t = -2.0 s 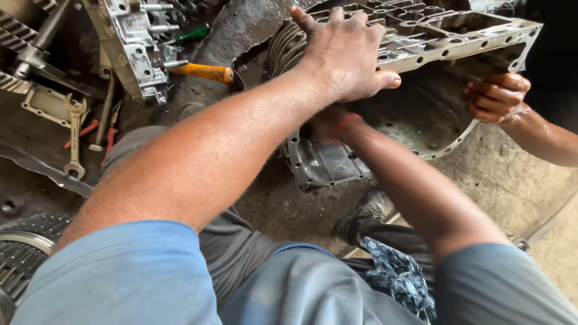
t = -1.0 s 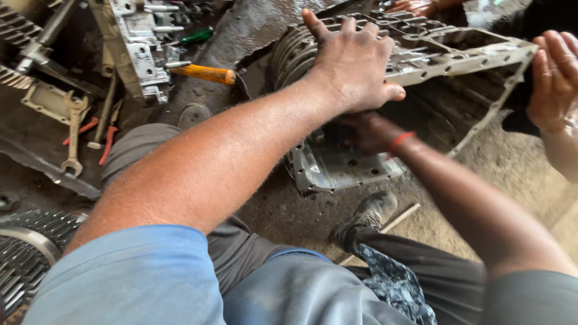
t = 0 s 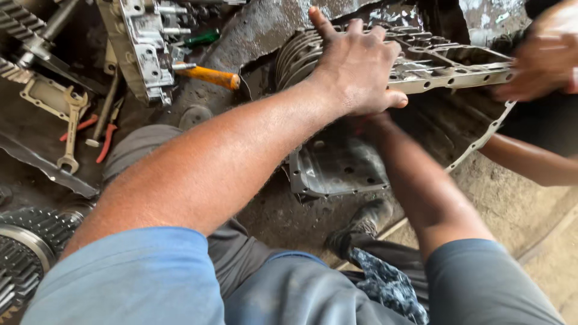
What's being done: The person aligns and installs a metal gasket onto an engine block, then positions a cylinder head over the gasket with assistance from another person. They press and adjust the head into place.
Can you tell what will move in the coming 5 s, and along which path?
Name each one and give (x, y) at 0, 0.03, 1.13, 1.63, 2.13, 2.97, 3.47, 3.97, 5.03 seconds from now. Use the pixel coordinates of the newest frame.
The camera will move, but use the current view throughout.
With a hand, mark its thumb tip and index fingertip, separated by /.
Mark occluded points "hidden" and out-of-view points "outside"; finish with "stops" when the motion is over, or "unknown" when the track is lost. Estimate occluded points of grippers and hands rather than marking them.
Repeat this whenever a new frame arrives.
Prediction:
ribbed metal gearbox housing: (397, 104) (400, 104) hidden hidden (377, 98) (375, 93) (401, 81) (375, 90) (371, 90)
right hand: (350, 134)/(341, 131) (345, 135)/(336, 131) (394, 154)/(390, 144) (387, 138)/(394, 120) (473, 88)/(525, 67) (485, 59)/(494, 58) (463, 105)/(488, 96) (434, 125)/(446, 121) (432, 110)/(449, 106)

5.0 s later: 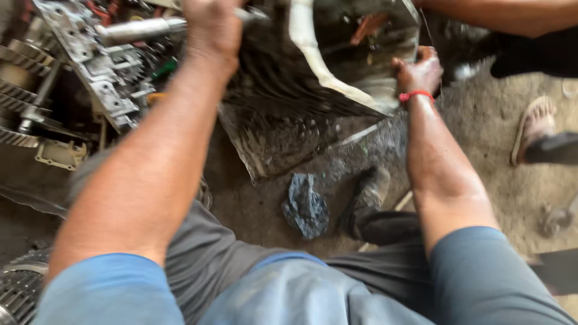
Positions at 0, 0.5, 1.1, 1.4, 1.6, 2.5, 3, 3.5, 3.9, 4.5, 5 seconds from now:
ribbed metal gearbox housing: (321, 50) (310, 43) (296, 35) (293, 48) (317, 44) (357, 72) (354, 69) (351, 67) (348, 60) (360, 49) (356, 47)
blue patterned rag: (306, 206) (306, 206) (306, 206) (306, 206) (306, 206) (306, 206) (306, 206) (303, 210) (342, 170) hidden hidden
left hand: outside outside outside outside outside (352, 72)/(333, 17) unknown
right hand: (398, 54)/(414, 44) (421, 20)/(393, 36) (339, 54)/(346, 50) (372, 56)/(371, 51) (415, 20)/(415, 26) (463, 70)/(437, 75) (342, 123)/(341, 123) (313, 221)/(306, 209) (367, 159)/(368, 142) (305, 155)/(307, 149) (315, 151)/(319, 150)

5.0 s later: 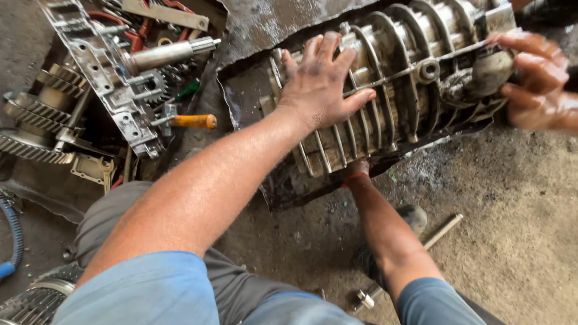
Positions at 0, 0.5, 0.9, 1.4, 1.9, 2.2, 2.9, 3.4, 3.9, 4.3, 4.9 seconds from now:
ribbed metal gearbox housing: (390, 83) (390, 82) (374, 92) (368, 90) (372, 89) (377, 82) (373, 92) (372, 85) (376, 82) (381, 84) (389, 91)
blue patterned rag: hidden hidden (369, 174) (366, 201) (314, 140) (341, 97) (300, 152) hidden hidden hidden hidden
left hand: (369, 94)/(349, 54) (372, 94)/(353, 49) (376, 130)/(364, 67) (372, 110)/(368, 47) (362, 112)/(372, 70) (352, 109)/(357, 58) (328, 73)/(302, 51) (326, 92)/(323, 77) (325, 81)/(322, 46) (343, 83)/(326, 46) (342, 96)/(319, 58)
right hand: (338, 173)/(343, 172) (340, 173)/(339, 169) (382, 161)/(382, 143) (394, 135)/(390, 102) (347, 91)/(348, 59) (355, 80)/(356, 52) (345, 122)/(339, 103) (315, 39)/(316, 32) (345, 126)/(341, 102) (360, 169)/(354, 154) (383, 141)/(397, 142)

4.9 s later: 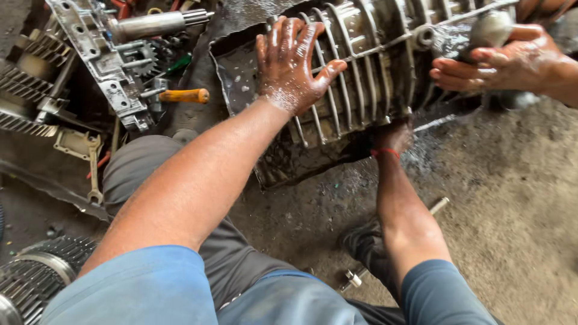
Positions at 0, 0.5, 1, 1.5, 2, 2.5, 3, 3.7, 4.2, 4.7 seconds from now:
ribbed metal gearbox housing: (384, 63) (391, 65) (387, 59) (367, 62) (370, 55) (369, 62) (368, 57) (379, 60) (386, 55) (381, 51)
blue patterned rag: hidden hidden hidden (399, 131) (394, 108) (389, 84) (384, 59) (380, 140) hidden hidden
left hand: (337, 68)/(315, 28) (344, 72)/(323, 32) (348, 68)/(326, 28) (358, 60)/(332, 17) (348, 61)/(329, 24) (347, 60)/(326, 22) (347, 59)/(325, 20) (348, 60)/(325, 23) (347, 67)/(325, 30) (317, 62)/(326, 39)
right hand: (375, 122)/(389, 123) (359, 147)/(370, 140) (342, 142)/(341, 136) (398, 134)/(410, 118) (366, 16)/outside (385, 79)/(366, 52) (406, 65)/(392, 51) (390, 149)/(395, 139) (347, 154)/(344, 148) (331, 156)/(327, 148)

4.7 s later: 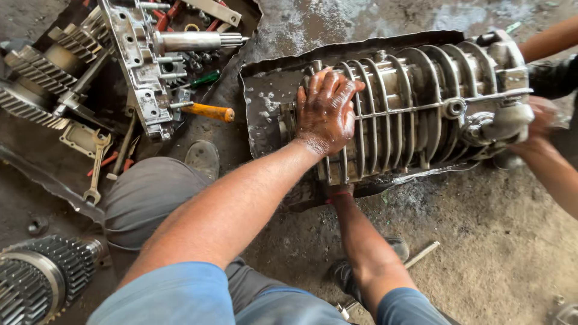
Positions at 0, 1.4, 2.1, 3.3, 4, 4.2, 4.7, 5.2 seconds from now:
ribbed metal gearbox housing: (408, 108) (391, 116) (386, 115) (384, 116) (387, 113) (390, 115) (389, 113) (408, 113)
blue patterned rag: hidden hidden (454, 75) (450, 95) (399, 62) (407, 94) (399, 191) (385, 190)
left hand: (347, 107)/(359, 88) (388, 128)/(369, 79) (387, 126)/(366, 77) (384, 126)/(366, 73) (385, 120)/(367, 69) (383, 122)/(366, 72) (378, 117)/(359, 70) (374, 127)/(355, 76)
right hand: (334, 187)/(331, 178) (407, 49)/(399, 43) (469, 90)/(465, 70) (460, 99)/(461, 89) (420, 60)/(420, 55) (429, 97)/(428, 92) (417, 191)/(417, 187) (339, 177)/(340, 179)

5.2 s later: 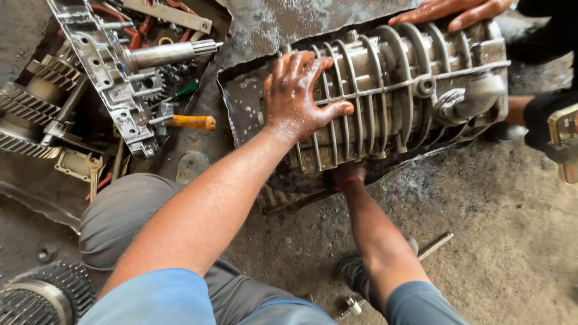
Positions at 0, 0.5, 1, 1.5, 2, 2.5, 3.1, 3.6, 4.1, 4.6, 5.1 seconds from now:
ribbed metal gearbox housing: (387, 95) (385, 95) (367, 96) (361, 98) (359, 98) (358, 95) (370, 96) (371, 93) (363, 95) (354, 95) (357, 98)
blue patterned rag: (379, 176) (365, 177) (350, 177) (387, 119) (345, 69) (346, 69) (313, 116) (286, 55) (300, 135) (294, 155) (295, 145)
left hand: (353, 114)/(327, 64) (354, 113)/(328, 63) (360, 107)/(335, 58) (365, 99)/(342, 67) (365, 89)/(364, 45) (354, 72)/(335, 39) (315, 131)/(301, 111) (277, 62)/(278, 57) (296, 147)/(293, 134) (286, 154)/(282, 149) (302, 144)/(300, 146)
right hand: (335, 169)/(337, 170) (321, 177)/(326, 177) (352, 186)/(356, 157) (389, 129)/(384, 90) (356, 81)/(347, 44) (354, 73)/(368, 49) (342, 85)/(350, 64) (346, 87)/(355, 64) (348, 82)/(357, 60) (349, 86)/(359, 62) (350, 84)/(362, 61)

